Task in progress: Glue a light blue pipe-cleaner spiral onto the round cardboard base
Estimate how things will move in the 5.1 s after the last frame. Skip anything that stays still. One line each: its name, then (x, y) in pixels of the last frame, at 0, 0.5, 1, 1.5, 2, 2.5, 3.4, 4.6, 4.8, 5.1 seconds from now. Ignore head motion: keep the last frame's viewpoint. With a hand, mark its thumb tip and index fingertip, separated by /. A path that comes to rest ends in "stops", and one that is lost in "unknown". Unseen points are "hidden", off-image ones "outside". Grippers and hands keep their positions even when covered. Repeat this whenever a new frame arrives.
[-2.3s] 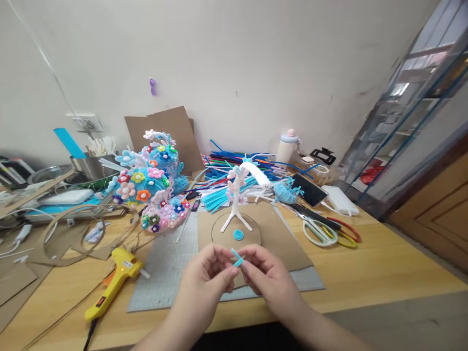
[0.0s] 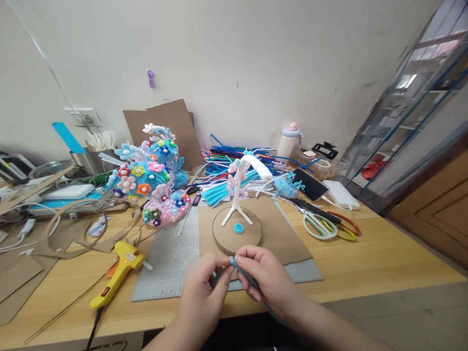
long light blue pipe-cleaner strand: (247, 277) (265, 305) (259, 294) (254, 301) (252, 296) (227, 296) (245, 295) (237, 295) (245, 300) (245, 301)
left hand: (231, 267)/(236, 269) (225, 271)/(241, 265) (230, 280)/(237, 277) (231, 285)/(228, 295) (229, 289)/(231, 293) (223, 296)/(228, 300) (226, 293)/(230, 295) (226, 293)/(232, 300) (230, 298)/(234, 303) (234, 302)/(234, 309)
right hand: (233, 256)/(237, 266) (236, 268)/(237, 269) (236, 276)/(239, 275) (236, 283)/(237, 291) (240, 292)/(243, 297) (237, 304)/(247, 306) (240, 290)/(240, 295) (242, 297)/(250, 306) (243, 295)/(244, 301) (242, 298)/(245, 305)

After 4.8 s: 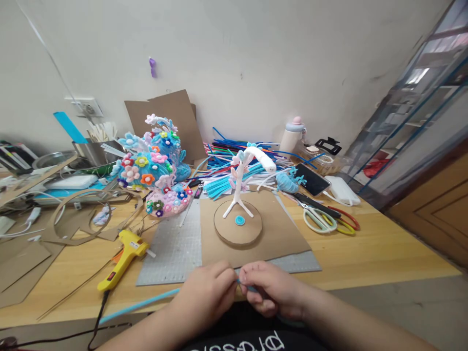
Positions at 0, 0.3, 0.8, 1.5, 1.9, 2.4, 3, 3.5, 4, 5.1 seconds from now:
long light blue pipe-cleaner strand: (245, 287) (245, 288) (237, 287) (242, 284) (244, 271) (249, 258) (264, 254) (262, 252) (262, 242) (235, 254)
light blue pipe cleaner: hidden hidden hidden hidden hidden hidden hidden (212, 188) (163, 208) hidden
left hand: (230, 284)/(234, 289) (234, 288)/(234, 294) (231, 287)/(232, 296) (236, 286)/(235, 293) (220, 272)/(221, 279) (230, 257)/(233, 257) (217, 200)/(214, 197) (206, 191)/(203, 191) (107, 222)/(96, 217) unknown
right hand: (243, 282)/(243, 288) (242, 285)/(245, 291) (241, 288)/(247, 293) (247, 289)/(251, 291) (269, 273)/(272, 272) (258, 268)/(262, 274) (263, 248)/(263, 255) (263, 258)/(266, 261) (253, 250)/(263, 263) (236, 254)/(234, 256)

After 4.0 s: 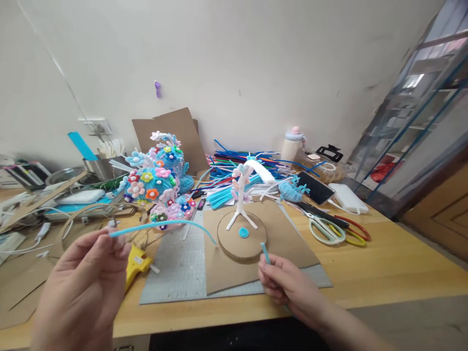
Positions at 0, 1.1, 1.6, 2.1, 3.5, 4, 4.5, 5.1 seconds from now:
long light blue pipe-cleaner strand: (266, 255) (238, 269) (234, 277) (233, 272) (237, 263) (231, 246) (228, 263) (230, 269)
light blue pipe cleaner: (167, 222) hidden (230, 275) hidden hidden hidden hidden hidden
right hand: (257, 264)/(269, 278) (240, 269)/(238, 271) (234, 279)/(232, 281) (234, 276)/(236, 282) (237, 264)/(241, 270) (232, 246)/(235, 254) (229, 262)/(232, 268) (233, 270)/(233, 279)

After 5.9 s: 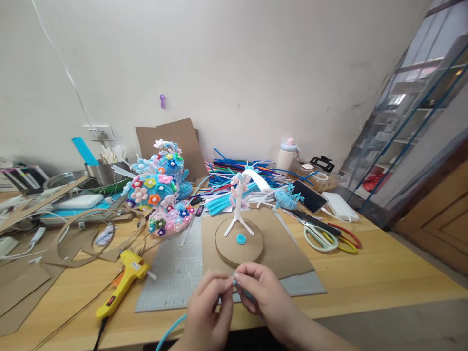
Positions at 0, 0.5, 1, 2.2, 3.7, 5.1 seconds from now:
long light blue pipe-cleaner strand: (236, 284) (230, 286) (223, 303) (250, 304) (250, 305) (232, 308)
left hand: (228, 290)/(237, 289) (225, 294)/(236, 286) (224, 307)/(226, 312) (228, 304)/(232, 310) (227, 304)/(230, 314) (233, 311)/(237, 316)
right hand: (232, 273)/(237, 286) (231, 286)/(236, 290) (230, 305)/(233, 305) (240, 298)/(245, 301) (244, 302)/(245, 307) (245, 316)/(251, 318)

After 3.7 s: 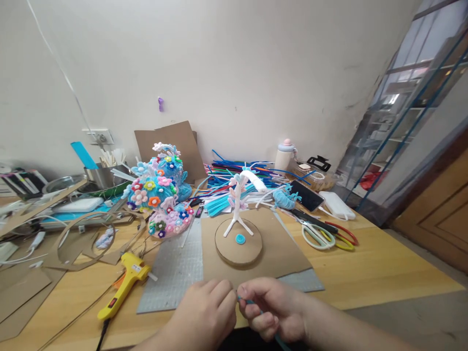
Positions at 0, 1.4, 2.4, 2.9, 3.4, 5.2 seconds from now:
long light blue pipe-cleaner strand: (249, 303) (232, 306) (245, 291) (246, 321) (250, 267) (250, 276)
left hand: (227, 303)/(231, 312) (233, 309)/(238, 314) (234, 293)/(233, 303) (214, 308)/(217, 317) (213, 215)/(210, 213) (221, 202)/(219, 201)
right hand: (244, 300)/(245, 305) (245, 314)/(251, 316) (255, 287)/(261, 290) (290, 317)/(279, 311) (250, 269)/(243, 275) (251, 284)/(247, 289)

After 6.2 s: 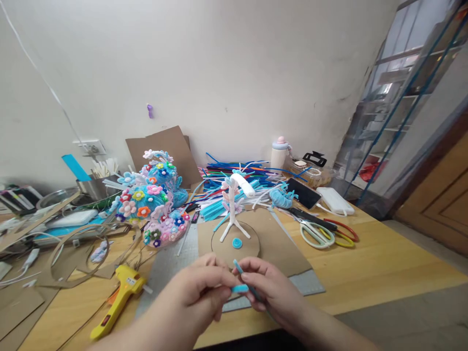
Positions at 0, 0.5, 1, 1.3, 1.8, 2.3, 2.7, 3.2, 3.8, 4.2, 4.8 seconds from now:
long light blue pipe-cleaner strand: (244, 277) (234, 278) (229, 279) (229, 281) (240, 291) (229, 285) (229, 286) (237, 293) (227, 304) (233, 299) (235, 304)
light blue pipe cleaner: (203, 229) (230, 279) hidden hidden hidden hidden hidden hidden hidden hidden hidden
right hand: (239, 275)/(234, 274) (231, 280)/(230, 287) (230, 282)/(234, 286) (229, 284)/(234, 288) (238, 265)/(240, 282) (227, 286)/(233, 293) (229, 281)/(235, 293) (231, 282)/(237, 290) (232, 302)/(235, 303) (233, 299)/(238, 301) (237, 306)/(239, 306)

